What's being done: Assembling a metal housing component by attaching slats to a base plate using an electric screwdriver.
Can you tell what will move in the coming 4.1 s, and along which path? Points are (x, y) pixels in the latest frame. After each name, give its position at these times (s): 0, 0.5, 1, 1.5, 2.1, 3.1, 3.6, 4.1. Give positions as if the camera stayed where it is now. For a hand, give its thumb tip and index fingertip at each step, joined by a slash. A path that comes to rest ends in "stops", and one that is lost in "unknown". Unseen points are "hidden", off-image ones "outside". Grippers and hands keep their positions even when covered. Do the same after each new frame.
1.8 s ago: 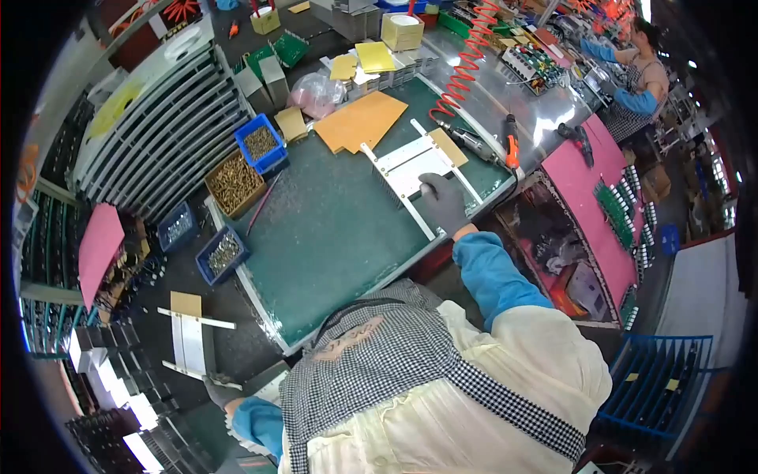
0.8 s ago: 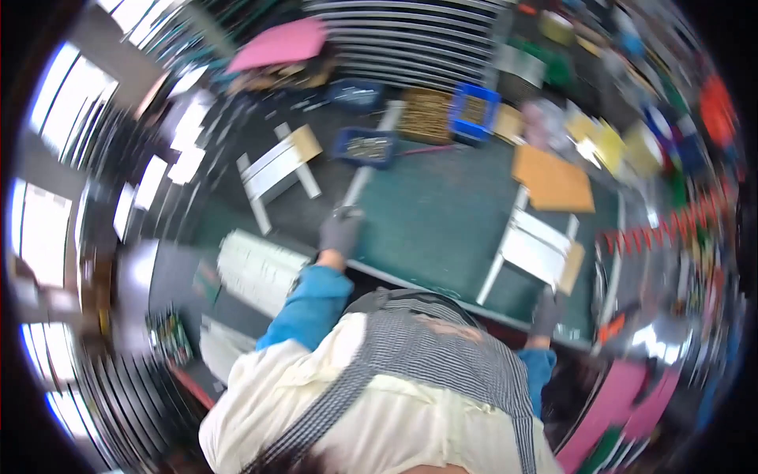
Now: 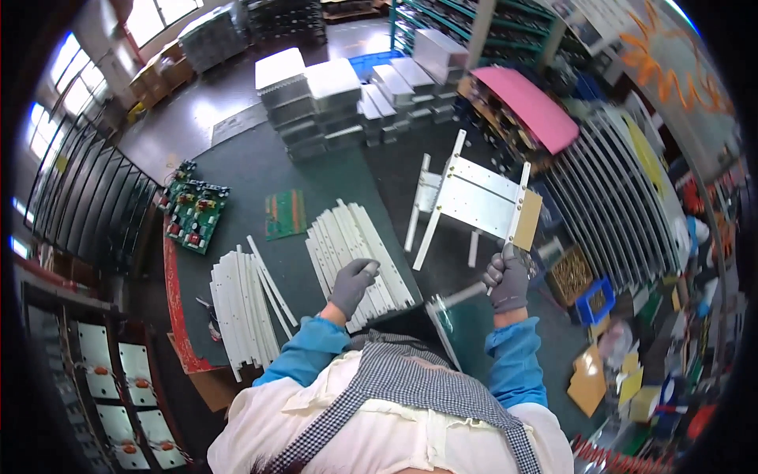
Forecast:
heat sink assembly with white slats and tan card: (480, 199) (456, 187) stops
finned aluminum heat sink: (280, 70) (280, 70) (280, 70) (280, 69) (284, 83) (289, 98) (457, 201) (545, 355)
finned aluminum heat sink: (284, 92) (284, 92) (284, 92) (285, 85) (289, 104) (309, 110) (457, 242) (505, 326)
left hand: (373, 266)/(377, 263) (290, 130)/(301, 136) (280, 103)/(287, 120) (317, 82)/(276, 68) (304, 106)/(262, 86) (256, 119)/(274, 111) (402, 189)/(420, 188) (528, 306)/(515, 306)
right hand: (510, 246)/(502, 245) (491, 238)/(485, 233) (515, 316)/(515, 311) (481, 288)/(479, 282) (469, 300)/(468, 293) (464, 324)/(465, 318) (546, 279)/(519, 262) (564, 381)/(553, 371)

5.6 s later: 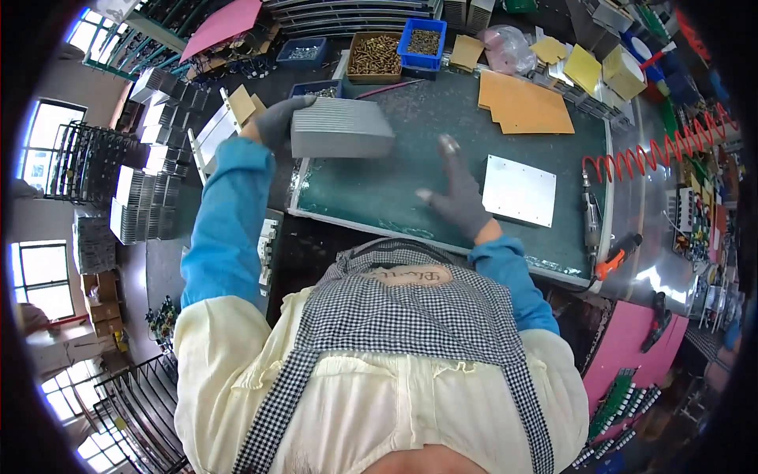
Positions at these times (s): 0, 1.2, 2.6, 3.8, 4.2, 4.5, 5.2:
finned aluminum heat sink: (341, 128) (392, 165) stops
white slat: hidden hidden hidden hidden (241, 300) (212, 299) (450, 196)
white slat: hidden hidden hidden hidden (243, 302) (216, 303) (446, 195)
white slat: hidden hidden hidden hidden (244, 304) (217, 308) (444, 196)
white slat: hidden hidden hidden hidden (243, 308) (216, 311) (441, 198)
left hand: (310, 96)/(324, 106) (256, 241)/(258, 241) (248, 309)/(242, 325) (249, 308)/(248, 318) (244, 298)/(249, 299) (221, 302)/(222, 294) (377, 145)/(381, 124)
right hand: (423, 190)/(443, 139) (426, 160)/(443, 137) (369, 187)/(364, 177) (353, 195)/(350, 189) (355, 196)/(350, 188) (358, 199)/(354, 190) (417, 189)/(412, 165)

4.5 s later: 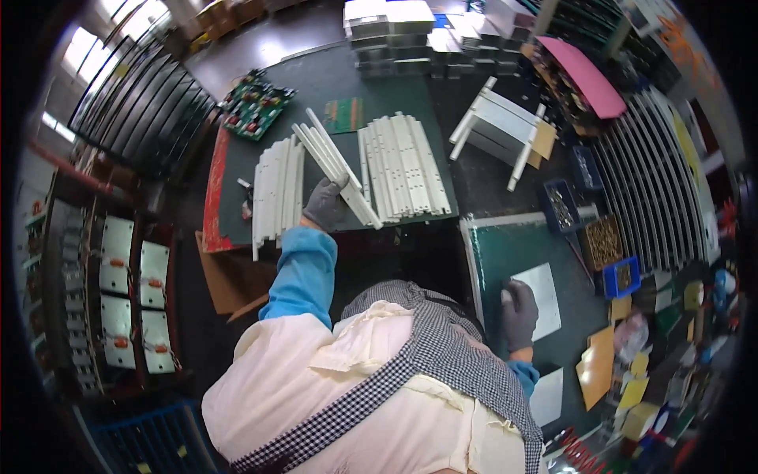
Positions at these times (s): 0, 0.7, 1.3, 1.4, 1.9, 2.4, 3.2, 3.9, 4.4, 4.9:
white slat: (343, 166) (559, 375) (521, 319) (522, 319) (522, 326) (533, 327) (543, 336) (547, 421) stops
white slat: (338, 171) (562, 377) (552, 307) (555, 306) (547, 310) (546, 311) (546, 311) (548, 367) (553, 368) (554, 387)
white slat: (333, 173) (561, 376) (545, 303) (547, 301) (539, 304) (537, 303) (540, 303) (556, 351) (563, 289) (549, 311)
white slat: (328, 173) (571, 384) (544, 291) (546, 291) (540, 297) (540, 295) (544, 299) (567, 345) (568, 284) (558, 295)
left hand: (343, 177)/(350, 174) (561, 298)/(577, 294) (517, 311)/(512, 329) (517, 314)/(513, 329) (504, 318)/(502, 322) (508, 305)/(504, 312) (501, 312)/(499, 316) (515, 329)/(506, 331) (522, 283)/(518, 291) (506, 300)/(504, 297)
right hand: (509, 293)/(513, 285) (557, 354)/(576, 348) (508, 333)/(531, 322) (511, 343)/(531, 339) (494, 332)/(491, 325) (511, 337)/(504, 327) (513, 352)/(510, 342) (529, 424)/(542, 435) (507, 399)/(513, 396) (517, 404)/(521, 412)

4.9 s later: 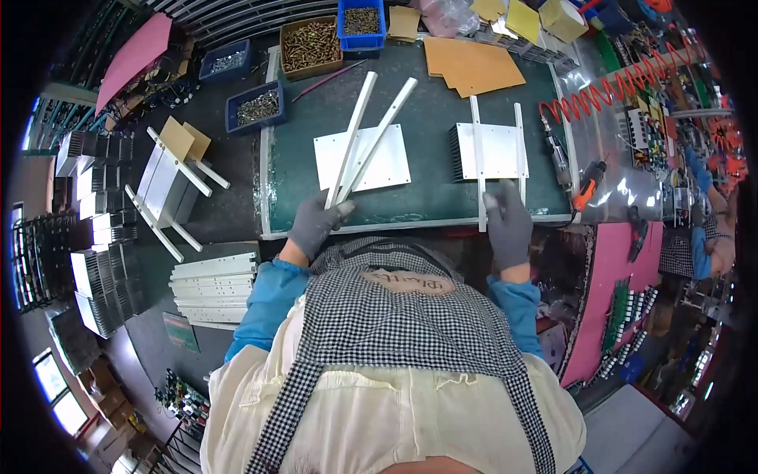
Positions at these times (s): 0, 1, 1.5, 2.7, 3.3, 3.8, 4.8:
white slat: (375, 142) (386, 157) (390, 159) (397, 156) stops
white slat: (349, 145) (325, 178) (328, 176) (335, 179) (335, 179) (335, 179) (304, 181)
tan insulating card: hidden hidden (405, 19) (405, 18) (343, 111) (344, 135) (331, 154)
left hand: (351, 204)/(349, 199) (334, 206)/(353, 209) (318, 206)/(336, 204) (306, 237)/(311, 233) (330, 152)/(318, 117) (344, 158)/(341, 146) (311, 220)/(327, 217)
right hand: (487, 196)/(499, 188) (388, 162)/(388, 149) (387, 158)/(394, 152) (407, 29)/(427, 16) (380, 157)/(365, 117) (391, 152)/(376, 147) (320, 122)/(311, 114)

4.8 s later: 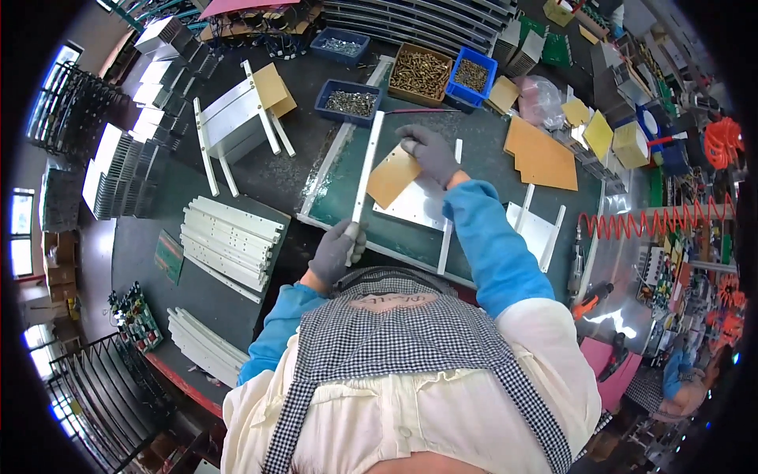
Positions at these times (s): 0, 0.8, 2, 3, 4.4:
white slat: (364, 186) (398, 194) (396, 189) stops
tan insulating card: (394, 175) (396, 196) (388, 186) stops
tan insulating card: (503, 94) (503, 94) (503, 94) (502, 89) (503, 220)
left hand: (354, 223)/(367, 227) (366, 231)/(386, 232) (360, 218)/(373, 221) (348, 238)/(354, 237) (483, 230)/(492, 211)
right hand: (404, 144)/(399, 133) (429, 177)/(427, 169) (490, 118)/(493, 94) (484, 103)/(489, 96) (538, 234)/(527, 229)

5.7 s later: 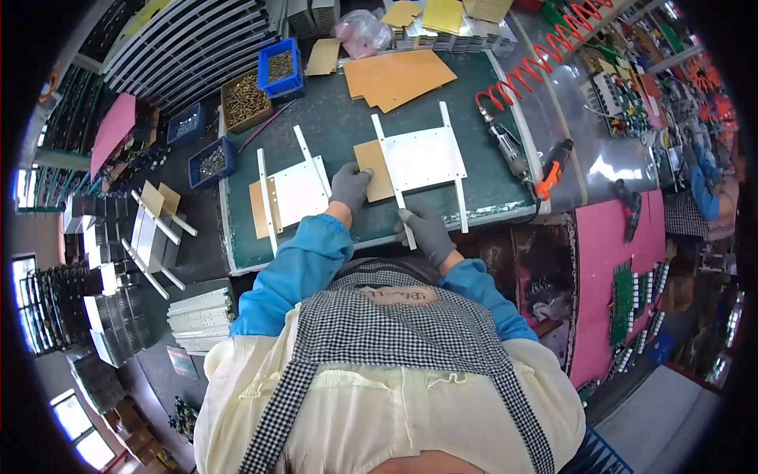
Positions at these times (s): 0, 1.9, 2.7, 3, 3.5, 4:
orange and black electric screwdriver: (553, 169) (553, 169) (580, 168) (663, 163) (619, 181) (589, 157)
handful of brass screws: hidden (237, 97) (428, 151) (453, 172) (469, 198) (456, 201)
left hand: (371, 170)/(367, 168) (229, 84)/(235, 81) (418, 136)/(431, 126) (451, 153)/(461, 149) (469, 198)/(480, 196) (452, 201)/(460, 196)
right hand: (405, 212)/(399, 215) (519, 253)/(522, 248) (579, 154)/(576, 150) (661, 157)/(656, 136) (618, 173)/(592, 156) (582, 140)/(565, 134)

